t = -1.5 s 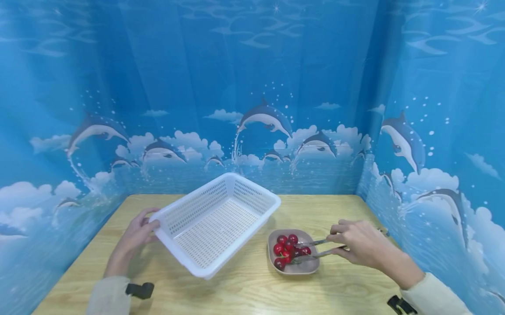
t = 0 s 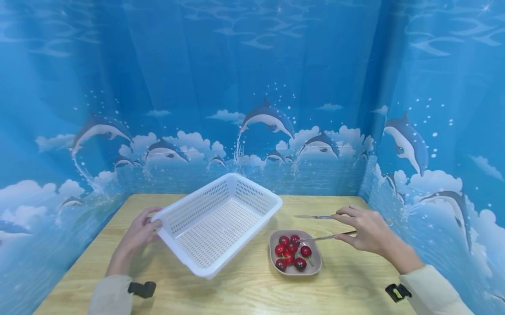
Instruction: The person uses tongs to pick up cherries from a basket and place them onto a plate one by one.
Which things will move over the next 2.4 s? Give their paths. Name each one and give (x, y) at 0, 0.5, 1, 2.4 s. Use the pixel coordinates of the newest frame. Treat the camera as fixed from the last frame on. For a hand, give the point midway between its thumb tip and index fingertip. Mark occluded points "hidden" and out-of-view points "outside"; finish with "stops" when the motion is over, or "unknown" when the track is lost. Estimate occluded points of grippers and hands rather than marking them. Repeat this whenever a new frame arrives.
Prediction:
metal tongs: (339, 227) (341, 216) (340, 216) (335, 222)
right hand: (330, 227) (337, 217) (335, 216) (335, 224)

